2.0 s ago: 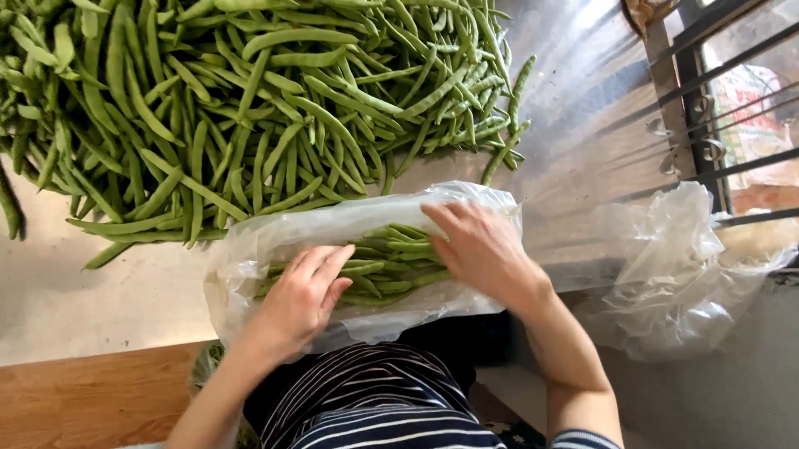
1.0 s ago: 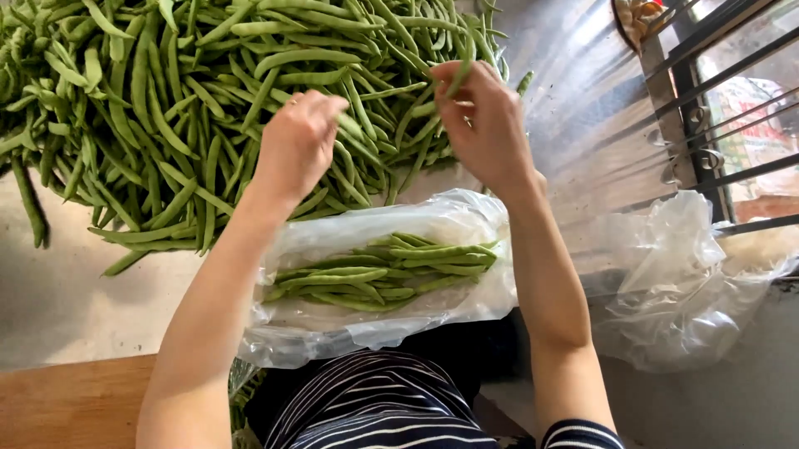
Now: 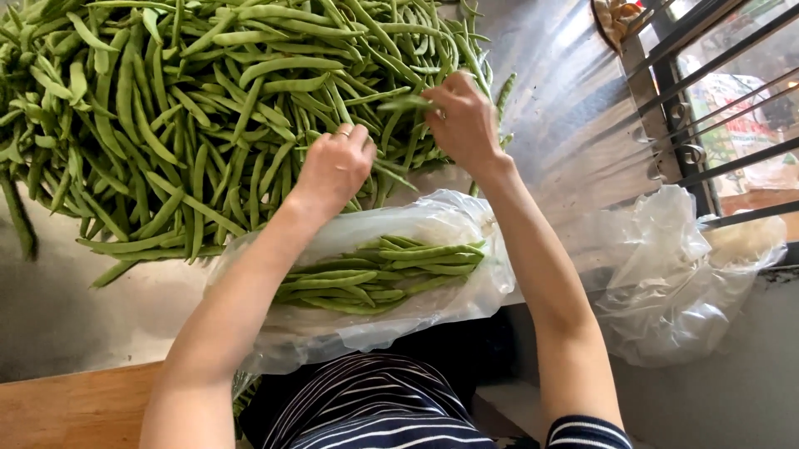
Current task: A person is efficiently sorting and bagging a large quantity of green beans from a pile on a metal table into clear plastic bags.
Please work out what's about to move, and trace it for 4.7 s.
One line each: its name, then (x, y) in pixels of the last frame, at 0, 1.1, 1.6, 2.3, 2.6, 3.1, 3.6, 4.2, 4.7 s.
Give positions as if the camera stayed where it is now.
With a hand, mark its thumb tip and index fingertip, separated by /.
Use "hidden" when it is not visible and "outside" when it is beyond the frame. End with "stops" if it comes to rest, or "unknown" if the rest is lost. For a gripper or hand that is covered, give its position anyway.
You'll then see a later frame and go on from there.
bunch of green beans: (418, 102) (444, 86) (529, 123) (415, 263) (414, 253) hidden hidden hidden hidden
bunch of green beans: (381, 170) (307, 85) (202, 79) (341, 279) (337, 275) hidden hidden hidden hidden
left hand: (351, 155)/(353, 155) (291, 95)/(289, 88) (143, 14)/(171, 2) (355, 298)/(335, 256) (337, 294)/(318, 265) (339, 286)/(331, 260) (257, 198)/(253, 180) (246, 127)/(246, 118) (236, 121)/(234, 105)
right hand: (434, 106)/(427, 100) (451, 104)/(449, 111) (519, 110)/(514, 115) (420, 275)/(436, 251) (441, 305)/(433, 237) (430, 297)/(438, 215) (436, 261)/(421, 205) (316, 80)/(307, 78) (345, 44)/(345, 26)

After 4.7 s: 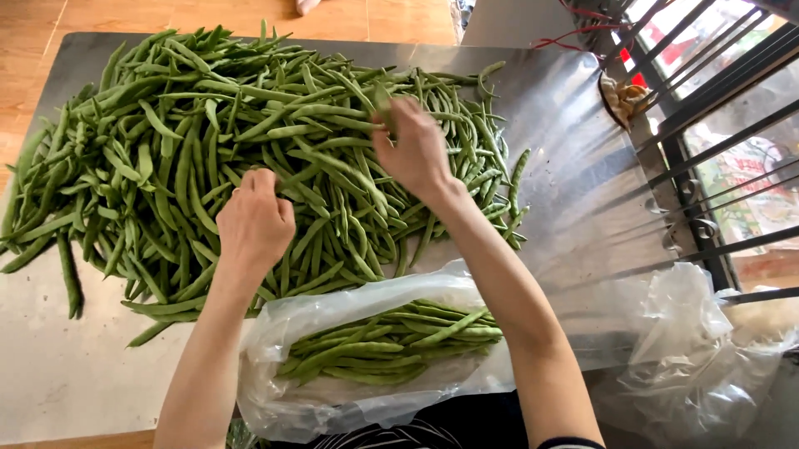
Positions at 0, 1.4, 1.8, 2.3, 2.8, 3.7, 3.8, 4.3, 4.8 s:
bunch of green beans: (385, 112) (406, 161) (392, 162) (365, 208) (431, 182) (482, 302) (486, 307) (458, 327) (431, 328)
bunch of green beans: hidden (336, 154) (285, 166) (318, 227) (282, 210) (303, 188) (302, 190) (199, 194) (374, 352)
left hand: (276, 200)/(275, 186) (307, 167)/(309, 164) (291, 192)/(300, 194) (310, 249)/(301, 239) (288, 223)/(306, 220) (279, 195)/(291, 194) (275, 198)/(285, 189) (246, 195)/(252, 192) (355, 349)/(367, 339)
right hand: (375, 135)/(377, 121) (388, 188)/(392, 181) (384, 191)/(388, 187) (359, 235)/(371, 225) (411, 195)/(410, 194) (463, 321)/(454, 319) (468, 327)/(459, 324) (444, 347)/(444, 328) (446, 352)/(434, 324)

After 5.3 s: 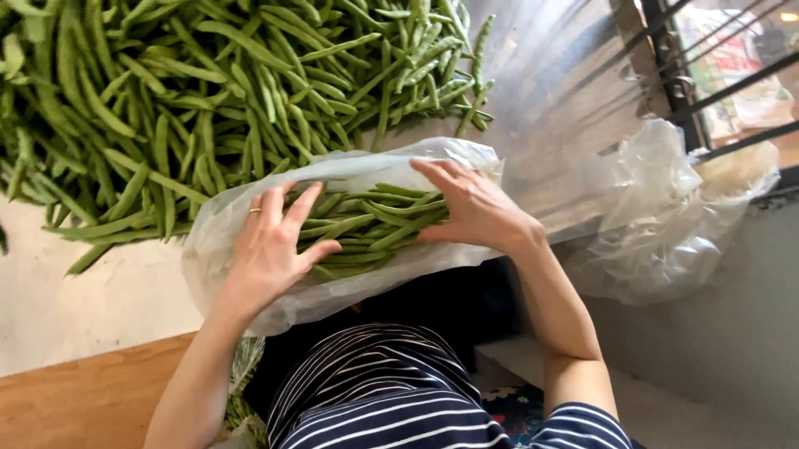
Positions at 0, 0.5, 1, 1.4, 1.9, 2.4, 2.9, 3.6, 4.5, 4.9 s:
clear plastic bag of green beans: (345, 234) (345, 234) (350, 237) (364, 238) (364, 234) (355, 235) stops
bunch of green beans: hidden hidden hidden hidden hidden hidden hidden hidden (250, 79) (240, 93)
left hand: (337, 251)/(316, 189) (429, 237)/(443, 209) (378, 250)/(377, 223) (231, 264)/(220, 268) (299, 235)/(279, 189) (301, 210)/(314, 183) outside (257, 38)/(255, 18) (222, 97)/(218, 80) (194, 115)/(219, 109)
right hand: (423, 238)/(414, 160) (509, 193)/(509, 156) (457, 221)/(470, 188) (397, 262)/(390, 198) (408, 249)/(401, 189) (417, 179)/(421, 153) outside (288, 11)/outside (327, 68)/(348, 54) (351, 55)/(342, 51)

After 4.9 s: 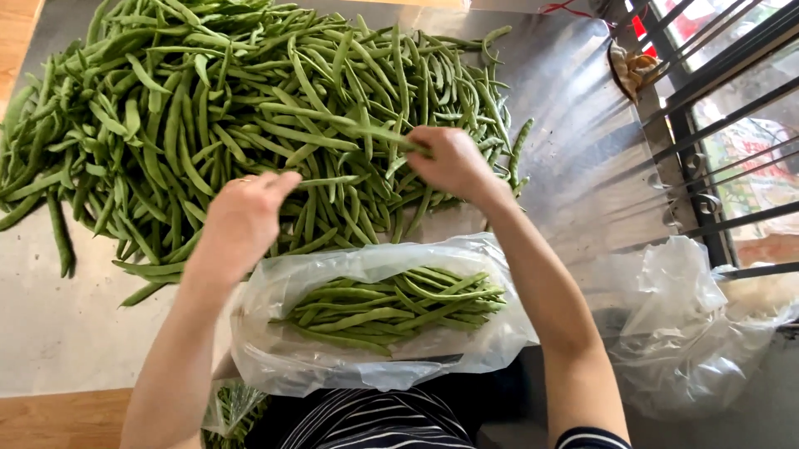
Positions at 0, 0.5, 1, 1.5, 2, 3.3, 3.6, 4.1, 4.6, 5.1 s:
bunch of green beans: (393, 138) (451, 129) (466, 111) (406, 136) (483, 101) (453, 150) (469, 129) (569, 147) (444, 258) (446, 293)
bunch of green beans: (312, 182) (304, 148) (308, 147) (273, 104) (318, 129) (329, 129) (331, 136) (237, 151) (388, 336) (354, 327)
left hand: (271, 197)/(292, 193) (284, 152)/(275, 150) (280, 146)/(288, 128) (266, 111)/(275, 107) (304, 135)/(310, 126) (324, 145)/(305, 134) (303, 149)/(300, 138) (189, 172)/(197, 167) (352, 333)/(363, 324) (318, 324)/(326, 309)
right hand: (411, 161)/(403, 156) (438, 155)/(454, 152) (451, 146)/(460, 141) (411, 169)/(417, 151) (449, 119)/(448, 115) (463, 170)/(464, 157) (473, 151)/(479, 140) (575, 117)/(547, 118) (432, 292)/(447, 287) (463, 341)/(461, 280)

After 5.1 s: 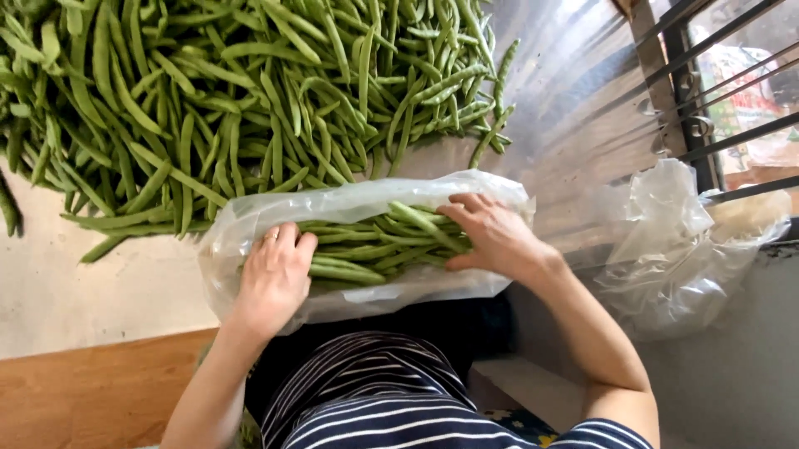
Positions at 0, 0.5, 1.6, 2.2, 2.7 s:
bunch of green beans: (335, 268) (339, 252) hidden hidden hidden
left hand: (296, 267)/(303, 251) (311, 262)/(304, 244) (280, 6)/outside (330, 17)/outside (324, 57)/outside
right hand: (446, 272)/(442, 210) (426, 267)/(421, 202) outside outside outside

